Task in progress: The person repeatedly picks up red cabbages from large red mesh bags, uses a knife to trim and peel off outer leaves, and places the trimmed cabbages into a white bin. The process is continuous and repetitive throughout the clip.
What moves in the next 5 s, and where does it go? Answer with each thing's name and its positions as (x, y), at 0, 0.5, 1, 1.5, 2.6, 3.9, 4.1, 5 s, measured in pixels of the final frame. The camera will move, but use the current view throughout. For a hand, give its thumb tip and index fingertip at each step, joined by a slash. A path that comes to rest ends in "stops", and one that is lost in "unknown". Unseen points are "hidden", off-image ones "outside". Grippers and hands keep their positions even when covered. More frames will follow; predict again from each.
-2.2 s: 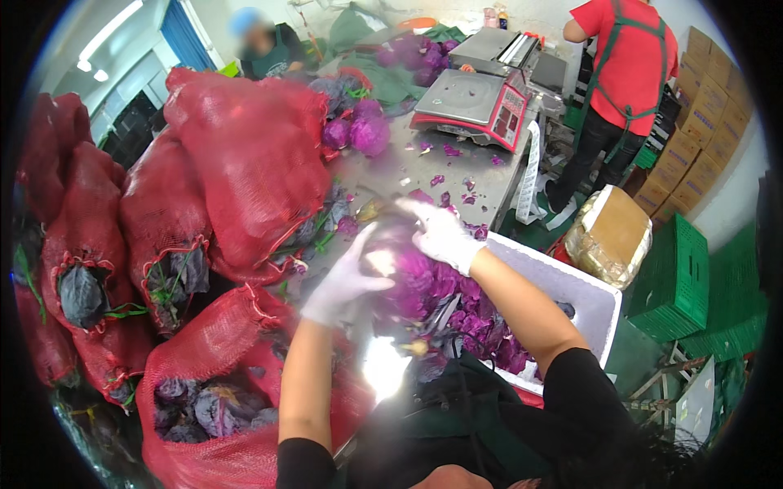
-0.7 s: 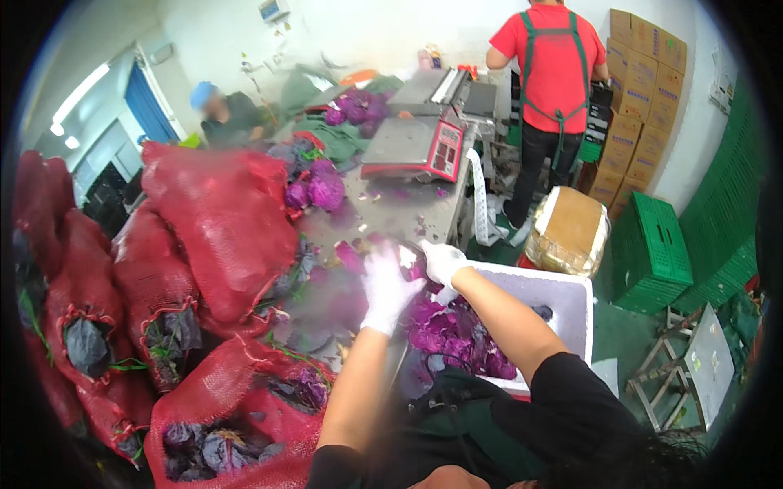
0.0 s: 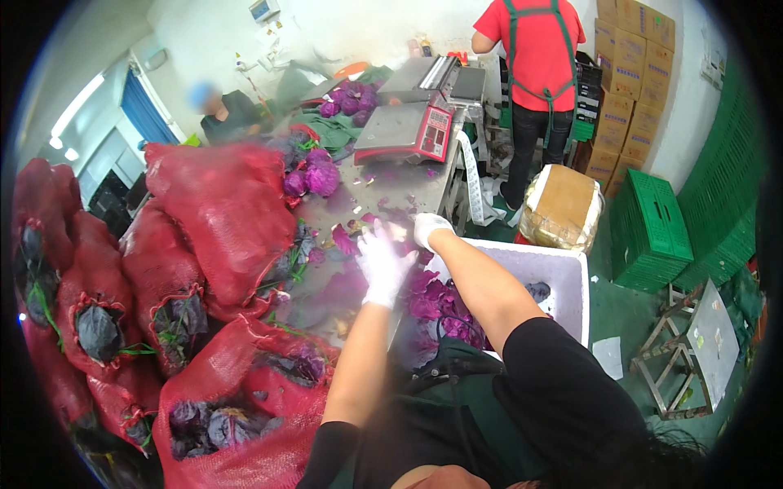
red cabbage head: (394, 244) (377, 250) (391, 257) (384, 260) (371, 268) (371, 286) (371, 282) (383, 283)
small knife: (390, 224) (385, 225) hidden hidden (397, 231) (425, 229) hidden hidden
left hand: (412, 256)/(373, 220) (391, 275)/(360, 227) (404, 277)/(369, 240) (400, 280)/(363, 246) (387, 290)/(347, 261) (388, 311)/(348, 266) (386, 314)/(348, 265) (401, 306)/(354, 269)
right hand: (421, 231)/(414, 224) (404, 237)/(401, 230) (441, 266)/(440, 259) (398, 269)/(400, 239) (390, 250)/(396, 240) (435, 245)/(430, 220) (395, 266)/(384, 244) (420, 266)/(396, 240)

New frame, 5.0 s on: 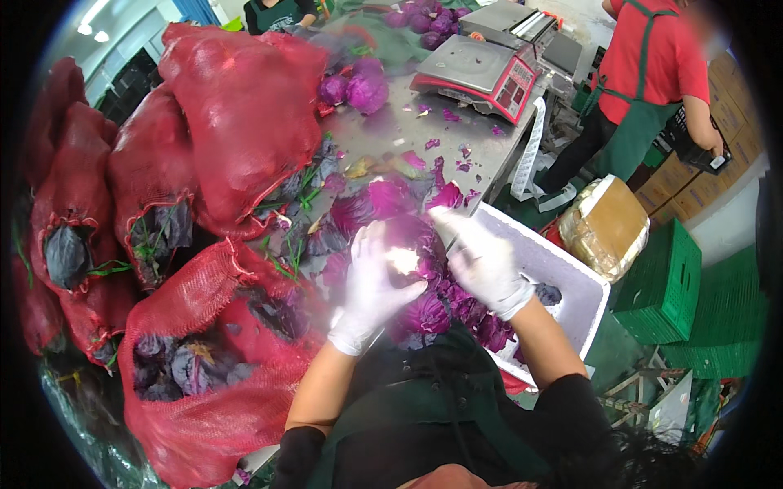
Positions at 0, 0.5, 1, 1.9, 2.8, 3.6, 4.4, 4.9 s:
red cabbage head: (407, 251) (410, 250) (404, 254) (376, 268) (372, 260) (377, 247) (399, 257) (401, 255)
small knife: hidden (426, 238) (428, 189) (401, 229) (401, 244) (398, 230) hidden hidden
left hand: (419, 284)/(378, 223) (428, 278)/(392, 219) (412, 298)/(389, 227) (387, 313)/(366, 241) (385, 293)/(343, 239) (387, 270)/(359, 219) (406, 294)/(393, 225) (406, 290)/(393, 222)
right hand: (460, 249)/(444, 210) (451, 253)/(429, 212) (428, 237)/(440, 192) (389, 264)/(392, 237) (385, 269)/(391, 226) (388, 279)/(406, 220) (417, 266)/(418, 223) (410, 267)/(419, 223)

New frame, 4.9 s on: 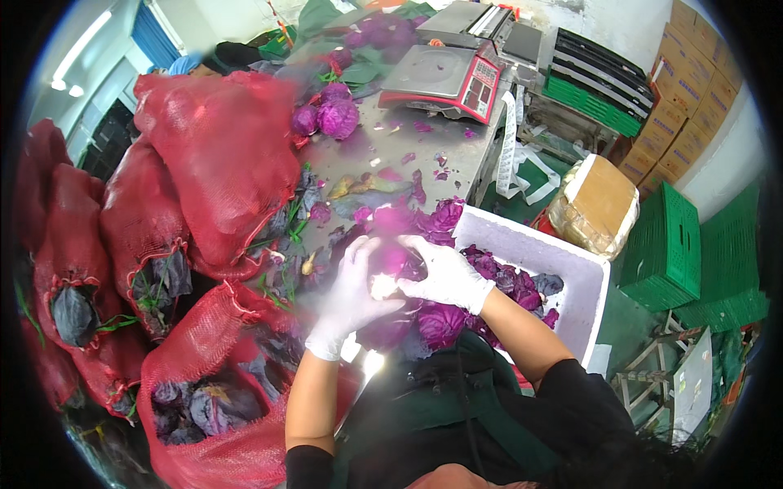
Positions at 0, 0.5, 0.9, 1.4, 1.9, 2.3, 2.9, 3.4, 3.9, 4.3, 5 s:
red cabbage head: (391, 271) (379, 268) (377, 266) (388, 272) (392, 271) (374, 277) (357, 276) (313, 272) (323, 302) (310, 308) (333, 281)
small knife: hidden hidden hidden hidden hidden hidden hidden (491, 216) (357, 288) (466, 215) (432, 225)
left hand: (401, 304)/(378, 241) (386, 298)/(353, 239) (389, 293)/(352, 240) (400, 302)/(366, 244) (403, 302)/(370, 243) (383, 304)/(348, 248) (352, 298)/(325, 254) (276, 290)/(315, 252) (281, 302)/(310, 265) (311, 297)/(339, 271) (297, 296)/(330, 272)
right hand: (402, 282)/(404, 237) (436, 271)/(427, 252) (453, 277)/(451, 269) (412, 255)/(407, 235) (405, 277)/(407, 244) (442, 242)/(440, 235) (412, 255)/(397, 243) (475, 241)/(469, 225) (357, 307)/(356, 260) (460, 250)/(459, 237) (380, 283)/(373, 255)

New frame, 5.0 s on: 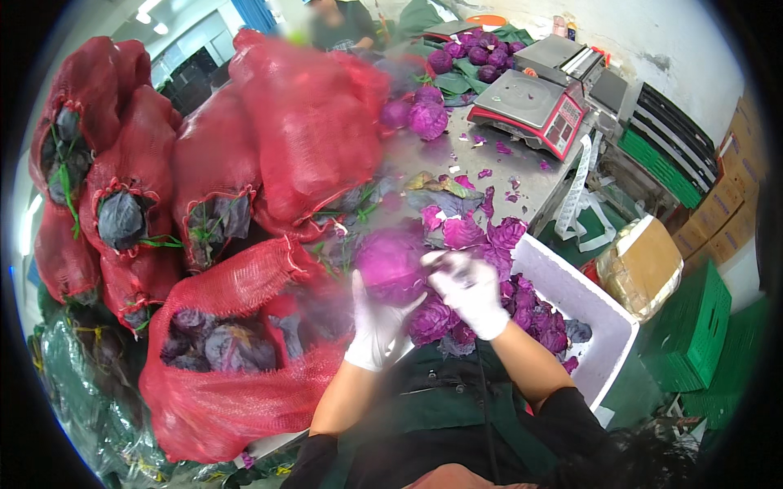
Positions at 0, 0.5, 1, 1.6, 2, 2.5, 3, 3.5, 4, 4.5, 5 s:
red cabbage head: (391, 264) (428, 273) (441, 262) (443, 255) (453, 259) (444, 259) (447, 264) (445, 265) (443, 274) (431, 277) (434, 250)
small knife: (495, 240) (471, 240) (464, 251) (458, 261) (459, 259) (459, 257) (472, 248) (485, 239) (497, 230) (473, 243) (454, 247)
left hand: (355, 268)/(390, 256) (414, 296)/(397, 258) (450, 293)/(424, 235) (454, 283)/(428, 229) (459, 284)/(436, 229) (458, 284)/(437, 231) (459, 296)/(439, 238) (457, 296)/(434, 239) (455, 311)/(436, 256) (436, 320)/(412, 260) (454, 279)/(399, 231)
right hand: (438, 276)/(439, 249) (448, 271)/(458, 239) (454, 282)/(476, 238) (481, 276)/(483, 233) (491, 251)/(496, 222) (460, 270)/(467, 251) (476, 251)/(481, 245) (475, 266)/(470, 249) (487, 253)/(485, 252) (474, 280)/(467, 264) (473, 275)/(463, 232)

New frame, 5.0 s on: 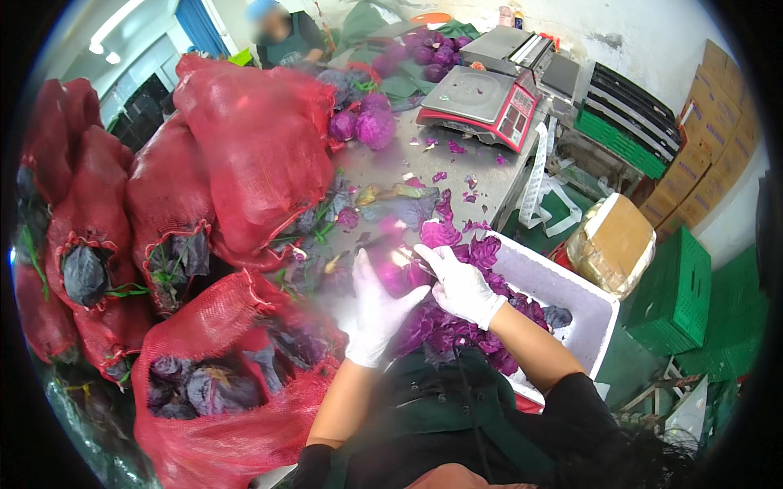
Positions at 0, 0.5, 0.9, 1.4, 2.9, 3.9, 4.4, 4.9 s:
red cabbage head: (396, 265) (401, 268) (391, 294) (391, 288) (412, 283) (405, 272) (413, 274) (411, 283)
small knife: (416, 259) (419, 252) hidden hidden (458, 218) (421, 270) (440, 233) hidden
left hand: (421, 291)/(358, 250) (423, 291)/(374, 245) (401, 331)/(362, 271) (406, 320)/(362, 265) (422, 308)/(389, 253) (421, 291)/(388, 247) (424, 308)/(391, 252) (412, 321)/(390, 256)
right hand: (440, 285)/(423, 243) (432, 279)/(419, 239) (481, 260)/(473, 233) (442, 302)/(422, 268) (460, 256)/(451, 229) (444, 280)/(431, 243) (453, 262)/(438, 226) (511, 283)/(513, 253)

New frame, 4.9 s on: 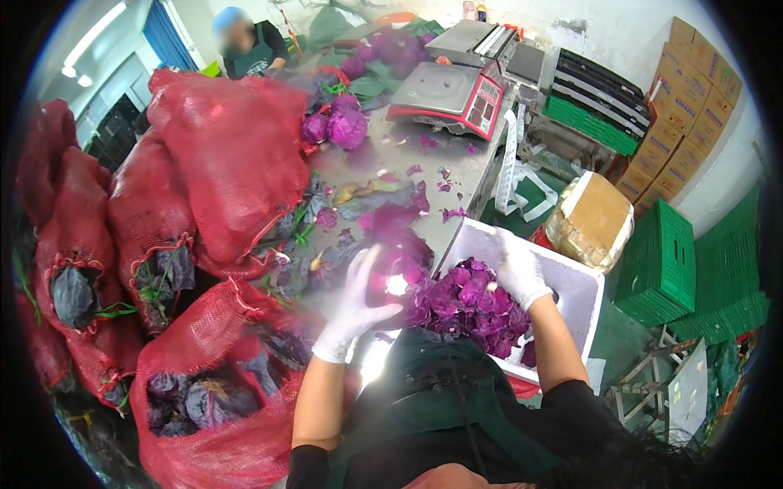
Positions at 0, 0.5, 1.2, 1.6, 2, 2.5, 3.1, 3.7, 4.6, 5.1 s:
red cabbage head: (395, 273) (410, 275) (388, 290) (397, 281) (390, 277) (382, 274) (363, 292) (343, 297) (365, 293) (372, 286)
small knife: hidden hidden hidden hidden (410, 286) (464, 239) (434, 226) (372, 287) hidden hidden
large purple cabbage leaf: hidden hidden hidden hidden hidden hidden (402, 248) (432, 218) stops
left hand: (400, 311)/(372, 248) (412, 312)/(392, 244) (394, 329)/(368, 264) (400, 317)/(395, 252) (398, 311)/(390, 250) (396, 308)/(381, 245) (376, 329)/(337, 268) (344, 299)/(318, 272) (355, 292)/(338, 261) (333, 282)/(353, 267)
right hand: (494, 264)/(492, 235) (436, 261)/(422, 224) (426, 279)/(441, 240) (406, 301)/(416, 254) (408, 301)/(409, 278) (442, 262)/(449, 258) (417, 258)/(412, 239) (374, 302)/(364, 272) (404, 267)/(384, 250) (430, 288)/(434, 235)

